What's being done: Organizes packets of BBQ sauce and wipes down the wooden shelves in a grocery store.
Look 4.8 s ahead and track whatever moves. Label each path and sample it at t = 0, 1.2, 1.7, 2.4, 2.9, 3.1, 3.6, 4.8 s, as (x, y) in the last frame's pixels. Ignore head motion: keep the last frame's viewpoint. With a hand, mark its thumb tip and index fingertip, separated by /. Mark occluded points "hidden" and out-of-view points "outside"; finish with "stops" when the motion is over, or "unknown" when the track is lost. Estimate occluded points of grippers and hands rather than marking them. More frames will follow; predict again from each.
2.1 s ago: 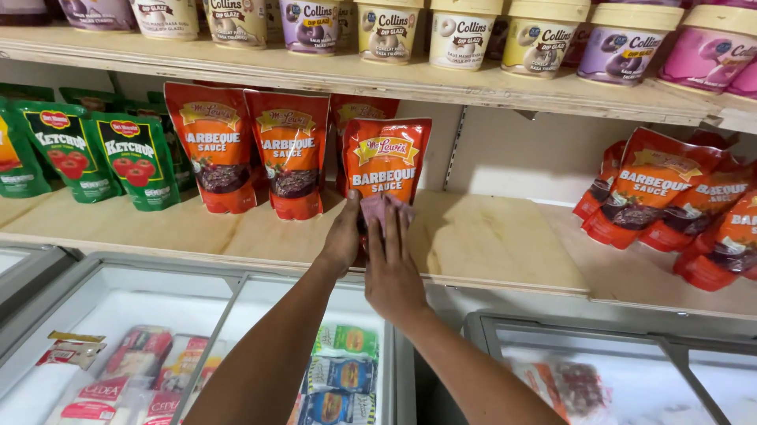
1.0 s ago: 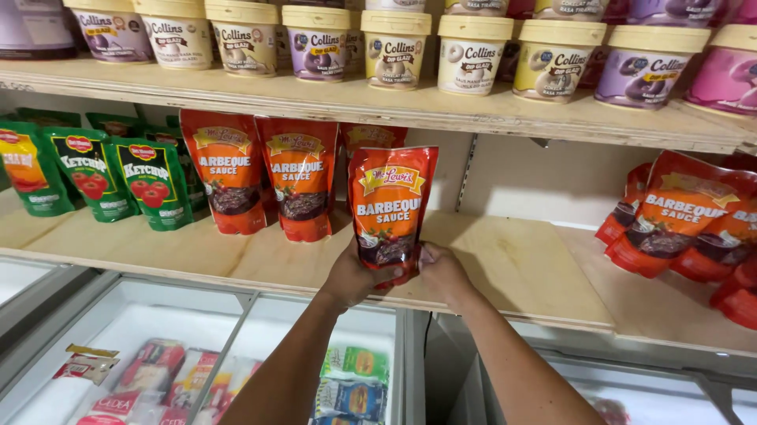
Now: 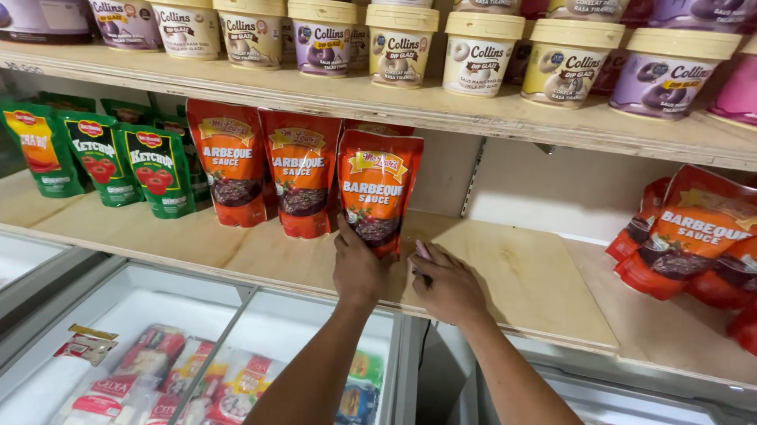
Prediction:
red barbeque sauce pouch: (375, 195) (371, 179) (372, 181) stops
pink cleaning cloth: (421, 254) (425, 253) (426, 252) (419, 269) (548, 251) (477, 273) hidden hidden
left hand: (396, 260)/(337, 217) (392, 237)/(344, 206) (391, 240)/(345, 207) (379, 263)/(339, 238) (378, 262)/(341, 248) (378, 261)/(345, 252) (385, 257)/(353, 260) (379, 257)/(358, 260)
right hand: (415, 279)/(409, 259) (418, 277)/(412, 259) (419, 277)/(415, 259) (414, 297)/(414, 271) (514, 278)/(542, 251) (465, 305)/(462, 276) (451, 274)/(455, 247) (518, 239)/(506, 228)

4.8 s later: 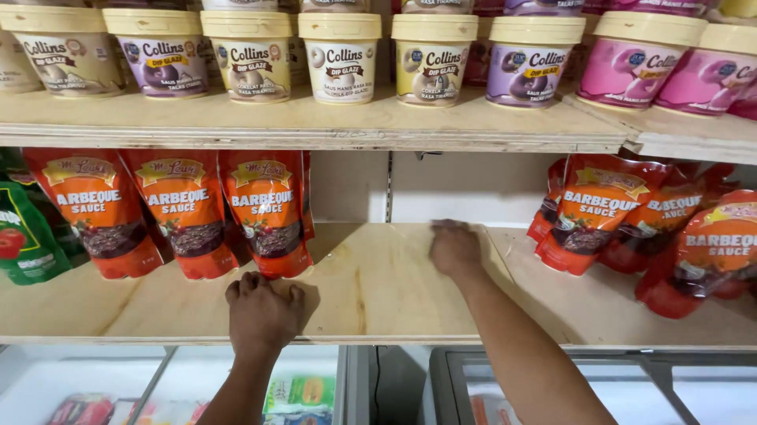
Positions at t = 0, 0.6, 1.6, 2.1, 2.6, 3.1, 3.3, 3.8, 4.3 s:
pink cleaning cloth: hidden (471, 215) (391, 275) (514, 216) (462, 244) (403, 275) (393, 294) (435, 298) (425, 297)
left hand: (295, 288)/(274, 294) (297, 290)/(274, 289) (297, 289)/(278, 292) (295, 287)/(273, 293) (298, 287)/(274, 291) (300, 288)/(286, 291) (310, 289)/(295, 278) (433, 300)/(416, 279) (428, 297)/(404, 285)
right hand: (445, 244)/(435, 234) (480, 224)/(473, 217) (416, 292)/(402, 261) (492, 239)/(488, 230) (465, 255)/(473, 237) (423, 298)/(419, 281) (419, 308)/(412, 299) (523, 262)/(575, 247) (565, 250)/(603, 236)

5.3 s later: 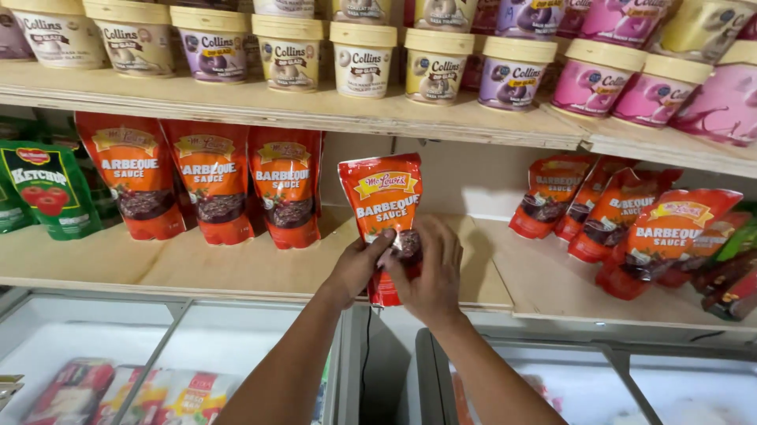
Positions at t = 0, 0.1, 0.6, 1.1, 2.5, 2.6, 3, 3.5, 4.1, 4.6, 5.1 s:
pink cleaning cloth: hidden hidden (431, 224) (395, 230) (436, 246) (439, 246) (380, 246) (413, 263) (424, 253) (432, 246) (421, 238)
red barbeque sauce pouch: (386, 224) (382, 219) (373, 228) (378, 248) (388, 259) (387, 260) (383, 263) (376, 250) (392, 200) (371, 208) (366, 200)
left hand: (394, 231)/(386, 248) (398, 227)/(386, 239) (373, 215)/(371, 219) (380, 249)/(376, 226) (379, 250)/(382, 240) (380, 249)/(383, 239) (362, 231)/(377, 245) (349, 223)/(367, 233) (367, 159)/(383, 190) (389, 264)/(329, 216) (388, 254)/(338, 222)
right hand: (382, 256)/(412, 223) (352, 292)/(378, 250) (453, 223)/(462, 227) (385, 256)/(384, 241) (445, 247)/(457, 214) (431, 261)/(442, 254) (399, 285)/(398, 279) (415, 247)/(398, 244) (414, 202)/(426, 204) (422, 248)/(427, 250) (412, 272)/(416, 260)

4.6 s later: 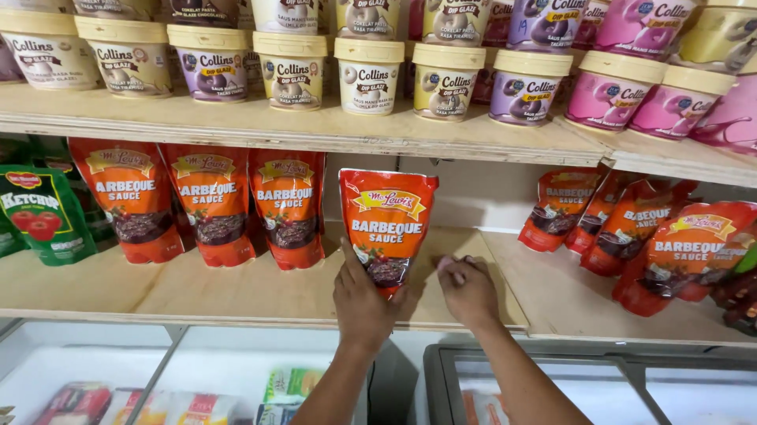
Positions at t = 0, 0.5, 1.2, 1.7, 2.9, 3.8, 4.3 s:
pink cleaning cloth: (448, 269) (436, 261) (413, 261) (416, 257) (419, 257) (431, 268) (475, 293)
red barbeque sauce pouch: (386, 233) (380, 222) (382, 203) (372, 190) (367, 183) (358, 183) (358, 183)
left hand: (405, 290)/(342, 241) (403, 279)/(350, 246) (396, 267)/(345, 234) (390, 247)/(341, 218) (378, 234)/(349, 227) (433, 266)/(417, 254) (470, 280)/(441, 270)
right hand: (438, 272)/(443, 274) (428, 297)/(431, 284) (411, 294)/(407, 274) (416, 295)/(411, 273) (417, 295)/(411, 274) (429, 309)/(428, 301) (534, 282)/(530, 280)

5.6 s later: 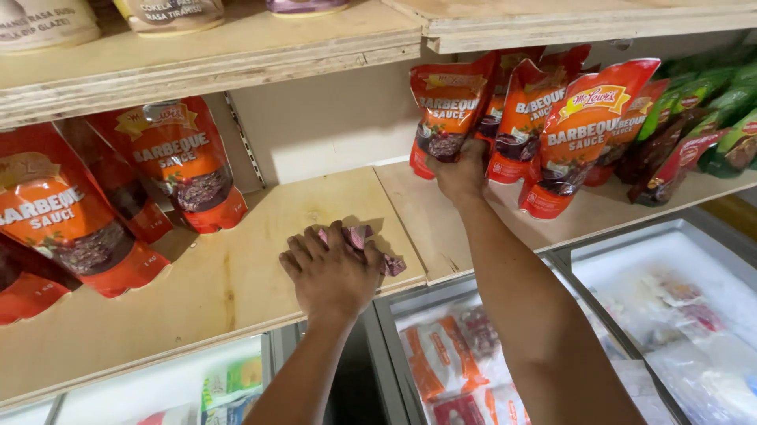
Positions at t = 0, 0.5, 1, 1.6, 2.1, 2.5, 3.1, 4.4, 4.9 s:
pink cleaning cloth: (369, 248) (369, 250) (265, 307) (196, 292) (181, 215) (156, 209) (275, 230) hidden hidden
red barbeque sauce pouch: (450, 114) (408, 163) (268, 212) (203, 215) (240, 201) (230, 192) (206, 210) (228, 220) (212, 213)
left hand: (368, 243)/(336, 231) (363, 242)/(341, 222) (229, 210)/(208, 193) (146, 183)/(185, 214) (269, 278)/(231, 237) (269, 274)/(248, 241) (251, 278)/(228, 238) (217, 280)/(206, 240) (144, 199)/(164, 213)
right hand: (424, 159)/(459, 147) (375, 199)/(411, 169) (250, 265)/(266, 221) (169, 307)/(175, 309) (157, 279)/(97, 269) (143, 280)/(134, 260) (263, 272)/(261, 232) (293, 265)/(293, 264) (287, 262)/(293, 255)

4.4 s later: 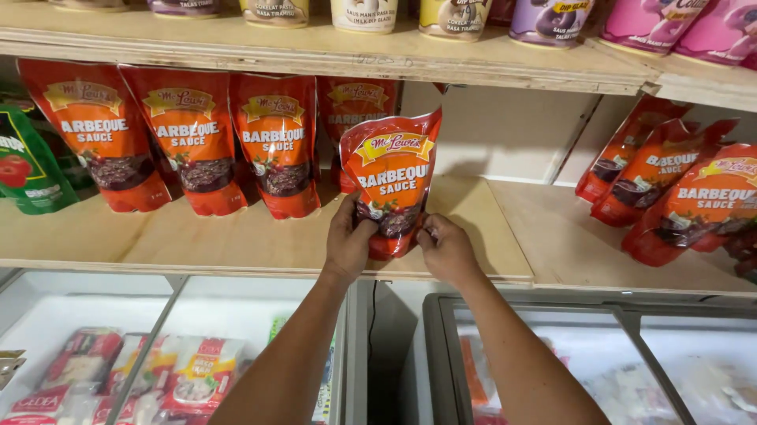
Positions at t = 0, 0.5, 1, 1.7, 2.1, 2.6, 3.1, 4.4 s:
red barbeque sauce pouch: (392, 185) (387, 176) (389, 181) (391, 182) (396, 181) (369, 167) (364, 157) (362, 155)
left hand: (376, 228)/(374, 195) (356, 151)/(360, 166) (356, 130)/(360, 130) (362, 186)/(344, 186) (401, 254)/(360, 210) (383, 235)/(350, 203) (379, 221)/(347, 186) (375, 219)/(342, 181)

